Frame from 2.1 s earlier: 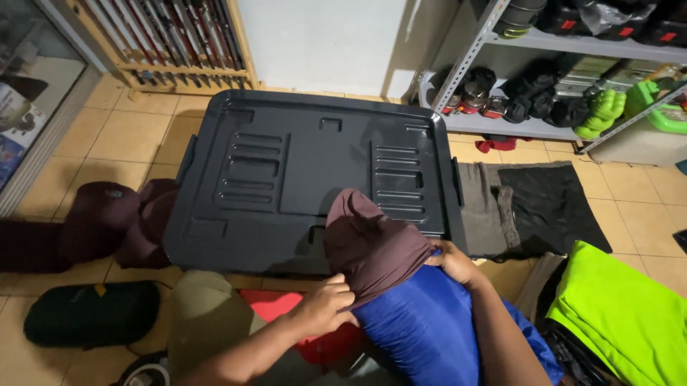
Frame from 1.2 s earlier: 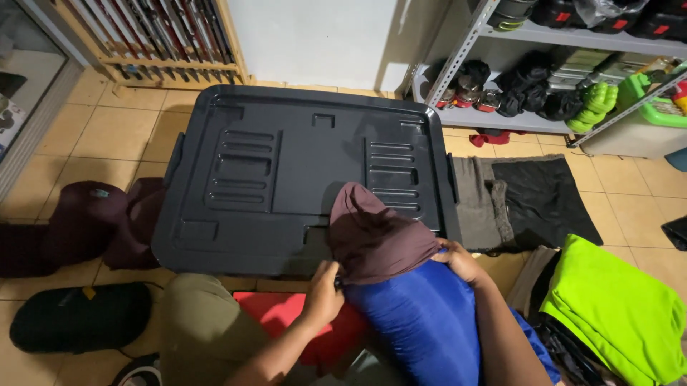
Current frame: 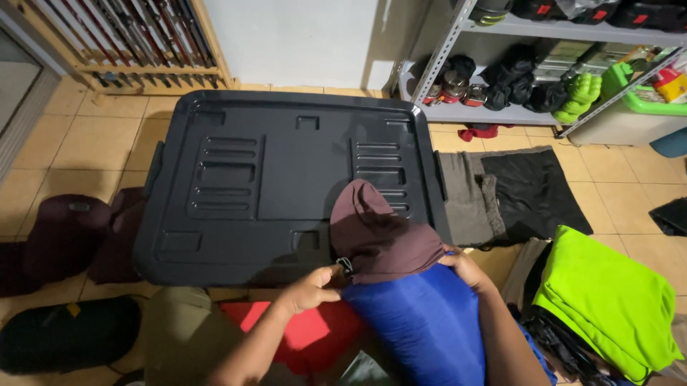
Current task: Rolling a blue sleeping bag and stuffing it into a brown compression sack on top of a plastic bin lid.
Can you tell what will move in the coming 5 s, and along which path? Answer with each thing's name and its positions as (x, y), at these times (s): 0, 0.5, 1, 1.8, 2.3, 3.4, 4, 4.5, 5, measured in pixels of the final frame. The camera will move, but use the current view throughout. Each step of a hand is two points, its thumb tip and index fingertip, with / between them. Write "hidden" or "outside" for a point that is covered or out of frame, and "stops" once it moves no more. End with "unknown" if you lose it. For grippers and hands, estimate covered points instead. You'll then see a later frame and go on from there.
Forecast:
blue sleeping bag: (421, 325) (428, 328) (426, 327) (434, 331) (431, 325) (397, 314) (396, 305) (402, 303) (399, 310)
brown compression sack: (380, 236) (374, 236) (377, 235) (378, 248) (376, 248) (369, 237) (380, 228) (392, 223) (384, 233)
left hand: (349, 298)/(356, 280) (351, 294)/(347, 297) (369, 298)/(356, 306) (389, 329)/(381, 330) (361, 322)/(355, 295) (301, 276)/(305, 269) (310, 273)/(314, 261) (326, 242)/(337, 230) (329, 307)/(331, 298)
right hand: (431, 258)/(424, 249) (427, 260)/(423, 253) (431, 256)/(426, 249) (434, 257)/(426, 247) (436, 253)/(427, 245) (441, 242)/(429, 234) (434, 243)/(422, 230) (442, 243)/(431, 231) (435, 245)/(425, 233)

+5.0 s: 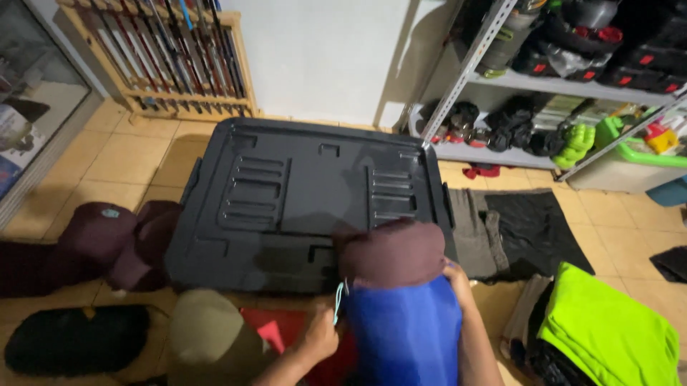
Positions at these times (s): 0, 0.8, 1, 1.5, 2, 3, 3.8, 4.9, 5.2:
blue sleeping bag: (406, 330) (404, 339) (402, 338) (405, 340) (378, 332) (391, 337) (393, 346) (339, 333) (340, 328)
brown compression sack: (393, 253) (382, 250) (381, 253) (366, 258) (355, 239) (345, 252) (333, 256) (339, 224) (341, 219)
left hand: (340, 321)/(342, 312) (338, 320)/(340, 306) (363, 298)/(358, 282) (375, 333)/(370, 333) (381, 262)/(367, 258) (396, 252)/(389, 251) (373, 285)/(370, 289) (343, 258)/(342, 251) (348, 254)/(345, 254)
right hand: (440, 267)/(431, 257) (430, 264)/(420, 254) (424, 262)/(414, 256) (420, 264)/(410, 256) (399, 252)/(399, 251) (395, 261)/(401, 257) (387, 288)/(385, 280) (312, 330)/(323, 291) (357, 293)/(356, 273)

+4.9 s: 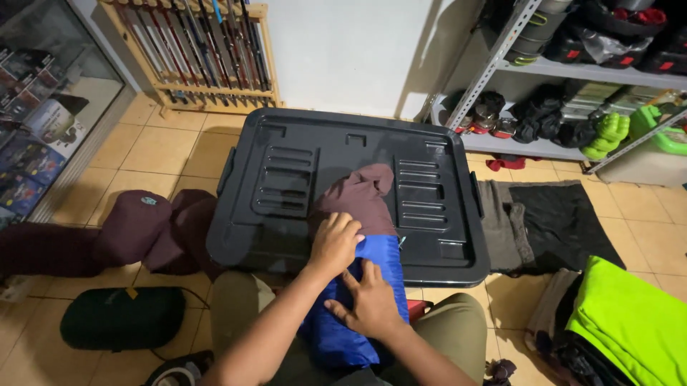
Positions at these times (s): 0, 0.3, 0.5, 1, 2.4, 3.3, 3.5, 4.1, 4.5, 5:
blue sleeping bag: (354, 306) (355, 301) (361, 299) (356, 302) (350, 324) (350, 305) (350, 301) (338, 320) (345, 316) (348, 328)
brown compression sack: (355, 204) (357, 199) (351, 199) (347, 206) (353, 210) (327, 219) (354, 210) (346, 207) (339, 213) (348, 222)
left hand: (359, 236)/(357, 230) (363, 232)/(360, 233) (360, 239)/(358, 239) (364, 246)/(357, 244) (356, 279)/(357, 273) (309, 283)/(305, 264) (317, 268)/(317, 252) (351, 248)/(351, 246) (340, 257)/(338, 259) (346, 258)/(342, 260)
right hand: (329, 302)/(339, 267) (372, 268)/(371, 250) (388, 243)/(388, 230) (384, 253)/(386, 242) (381, 274)/(378, 266) (371, 277)/(381, 251) (363, 287)/(380, 252) (329, 298)/(347, 256) (372, 263)/(369, 245) (372, 281)/(379, 276)

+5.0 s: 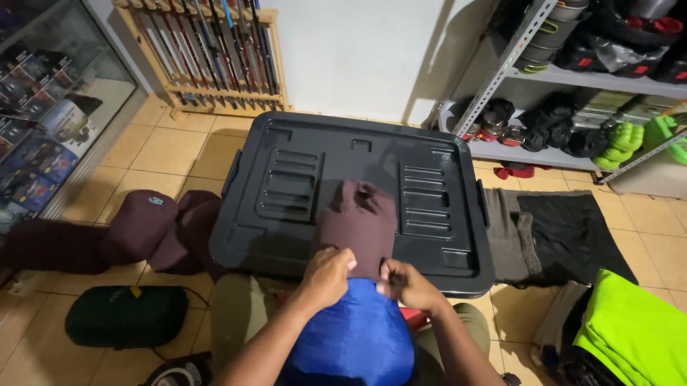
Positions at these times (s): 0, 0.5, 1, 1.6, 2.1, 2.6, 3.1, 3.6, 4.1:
blue sleeping bag: (352, 335) (353, 336) (373, 303) (372, 322) (357, 335) (363, 332) (342, 332) (336, 340) (342, 343)
brown compression sack: (356, 228) (369, 234) (343, 222) (344, 216) (322, 224) (333, 229) (316, 229) (317, 235) (309, 241)
left hand: (353, 264)/(349, 267) (353, 270)/(354, 275) (314, 255)/(316, 277) (371, 268)/(364, 256) (348, 288)/(344, 276) (331, 300)/(325, 298) (316, 285)/(317, 270) (312, 300)/(313, 297) (322, 314)/(324, 301)
right hand: (379, 289)/(385, 284) (388, 291)/(392, 291) (379, 286)/(390, 261) (369, 277)/(388, 265) (354, 281)/(366, 260) (366, 296)/(385, 281) (347, 291)/(352, 281) (340, 297)/(356, 289) (350, 290)/(354, 281)

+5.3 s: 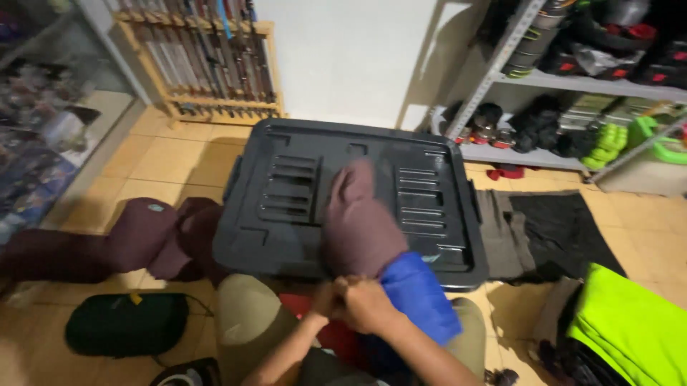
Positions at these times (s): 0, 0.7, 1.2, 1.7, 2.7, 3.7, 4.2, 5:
blue sleeping bag: (416, 298) (357, 322) (359, 342) (372, 358) (370, 312) (366, 341) (370, 348) (375, 320)
brown compression sack: (361, 223) (340, 224) (340, 238) (356, 246) (364, 225) (363, 234) (370, 242) (354, 230)
left hand: (352, 298)/(347, 292) (332, 287)/(334, 276) (342, 294)/(342, 292) (363, 322)/(357, 312) (337, 283)/(335, 278) (361, 304)/(357, 287) (355, 310)/(356, 311) (340, 292)/(338, 283)
right hand: (347, 303)/(345, 290) (368, 288)/(369, 277) (373, 290)/(376, 286) (380, 319)/(388, 307) (401, 269)/(399, 260) (385, 297)/(385, 291) (386, 314)/(384, 302) (386, 300)/(388, 285)

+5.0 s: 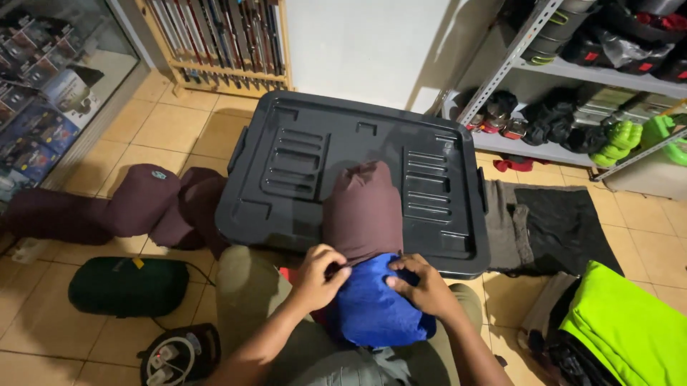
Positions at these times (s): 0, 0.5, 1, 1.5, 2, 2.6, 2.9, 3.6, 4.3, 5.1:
blue sleeping bag: (376, 303) (372, 326) (376, 328) (370, 335) (367, 330) (371, 325) (371, 335) (369, 329) (398, 311) (383, 325)
brown compression sack: (363, 212) (363, 216) (356, 225) (355, 221) (379, 219) (359, 224) (370, 222) (376, 223) (387, 223) (381, 228)
left hand: (344, 272)/(343, 264) (367, 297)/(365, 296) (361, 296)/(356, 292) (374, 298)/(374, 299) (349, 288)/(346, 287) (354, 294)/(350, 294) (365, 308)/(355, 287) (351, 294)/(350, 294) (354, 290)/(353, 290) (369, 290)/(365, 281)
right hand: (389, 284)/(392, 270) (373, 273)/(376, 253) (382, 297)/(382, 279) (374, 287)/(384, 287) (364, 287)/(363, 279) (396, 290)/(396, 285) (393, 287)/(397, 285) (387, 286)/(383, 279) (429, 272)/(425, 265) (396, 319)/(410, 292)

